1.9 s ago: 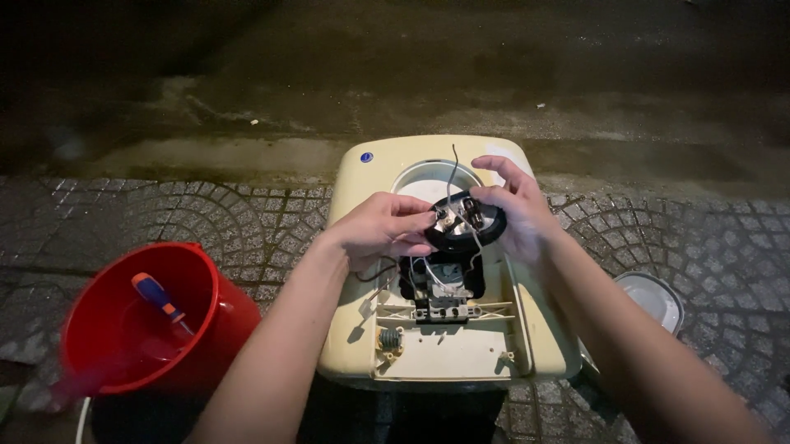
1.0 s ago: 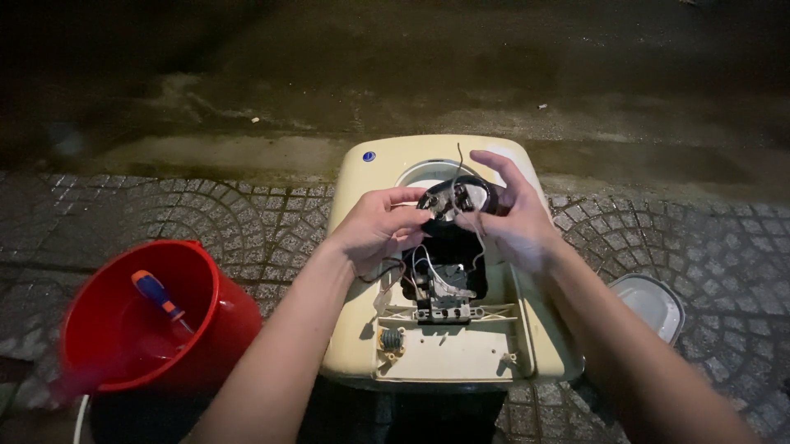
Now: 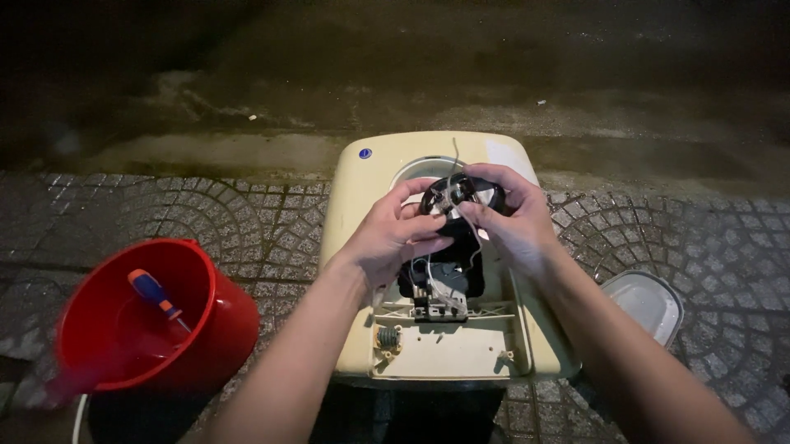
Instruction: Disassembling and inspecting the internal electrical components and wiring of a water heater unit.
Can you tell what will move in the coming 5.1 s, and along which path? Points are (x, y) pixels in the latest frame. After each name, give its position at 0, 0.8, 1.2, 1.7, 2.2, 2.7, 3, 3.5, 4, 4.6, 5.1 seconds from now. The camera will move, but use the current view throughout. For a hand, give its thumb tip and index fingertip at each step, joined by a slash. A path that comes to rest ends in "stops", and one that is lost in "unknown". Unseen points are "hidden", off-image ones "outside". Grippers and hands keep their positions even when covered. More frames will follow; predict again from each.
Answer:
oval metal heating element flange with wires: (460, 202) (463, 198) (462, 199) (462, 199) (468, 200) (471, 200) (471, 198) (473, 209) (473, 214) (451, 215) (446, 221)
black rubber gasket ring: (462, 205) (464, 200) (463, 202) (463, 201) (470, 203) (473, 203) (471, 201) (474, 209) (475, 214) (451, 214) (447, 219)
left hand: (444, 220)/(436, 185) (439, 223)/(431, 185) (452, 221)/(432, 182) (451, 225)/(433, 183) (426, 188)/(440, 198) (430, 190)/(442, 198) (435, 188)/(441, 193) (443, 196)/(444, 199) (448, 209)/(440, 208) (428, 215)/(420, 211) (425, 212)/(419, 208)
right hand: (459, 213)/(470, 175) (458, 221)/(472, 169) (455, 222)/(465, 173) (450, 226)/(466, 170) (468, 194)/(472, 165) (468, 200)/(476, 156) (503, 168)/(491, 159) (494, 200)/(505, 198) (495, 205)/(509, 189) (475, 197)/(467, 189) (470, 205)/(461, 200)

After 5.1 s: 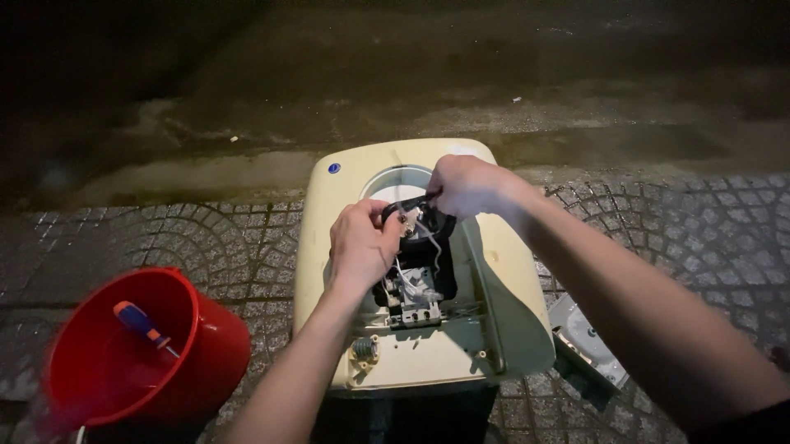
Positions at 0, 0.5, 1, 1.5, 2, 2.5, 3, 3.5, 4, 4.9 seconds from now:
oval metal heating element flange with wires: (417, 226) (412, 214) (414, 207) (416, 205) (425, 210) (426, 208) (419, 207) (430, 209) stops
black rubber gasket ring: (418, 223) (413, 210) (416, 206) (417, 202) (419, 200) (381, 177) (379, 196) (426, 200) (436, 212) (437, 210)
left hand: (394, 219)/(390, 215) (386, 212)/(382, 198) (381, 196)/(384, 193) (376, 181)/(383, 204) (381, 192)/(391, 203) (347, 174)/(358, 137) (356, 191)/(398, 159) (421, 178)/(442, 154) (400, 210)/(411, 192) (400, 210)/(406, 195)
right hand: (440, 208)/(432, 203) (426, 201)/(427, 184) (449, 182)/(440, 182) (442, 179)/(437, 184) (454, 183)/(449, 190) (454, 182)/(446, 193) (447, 188)/(450, 199) (454, 180)/(448, 199) (435, 198)/(451, 203) (449, 183)/(446, 190)

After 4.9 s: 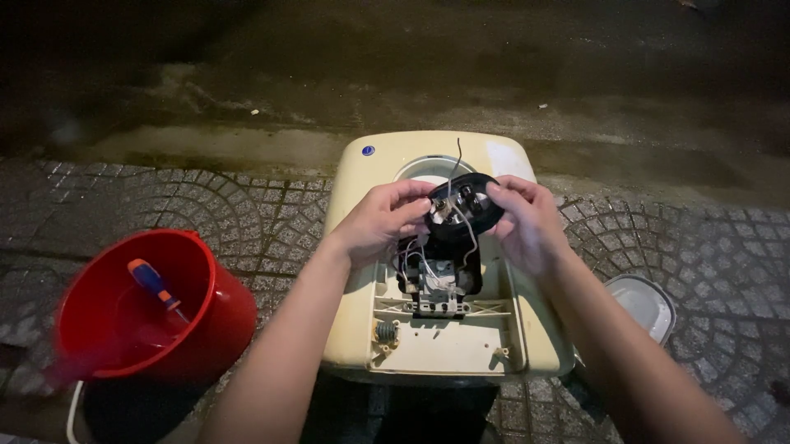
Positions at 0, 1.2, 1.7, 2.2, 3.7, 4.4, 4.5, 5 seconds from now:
oval metal heating element flange with wires: (464, 207) (455, 225) (453, 224) (456, 220) (456, 212) (464, 216) (467, 219) (466, 224)
black rubber gasket ring: (465, 207) (457, 223) (454, 224) (456, 220) (458, 212) (464, 216) (467, 219) (466, 224)
left hand: (429, 203)/(435, 189) (448, 198)/(449, 200) (459, 194)/(453, 206) (448, 251)/(443, 186) (453, 245)/(442, 178) (462, 257)/(451, 189) (462, 259)/(455, 189) (458, 261)/(459, 193)
right hand: (482, 181)/(478, 188) (470, 197)/(469, 199) (465, 191)/(458, 195) (479, 184)/(467, 189) (484, 216)/(485, 160) (486, 202)/(488, 157) (487, 192)/(490, 158) (481, 189)/(483, 157)

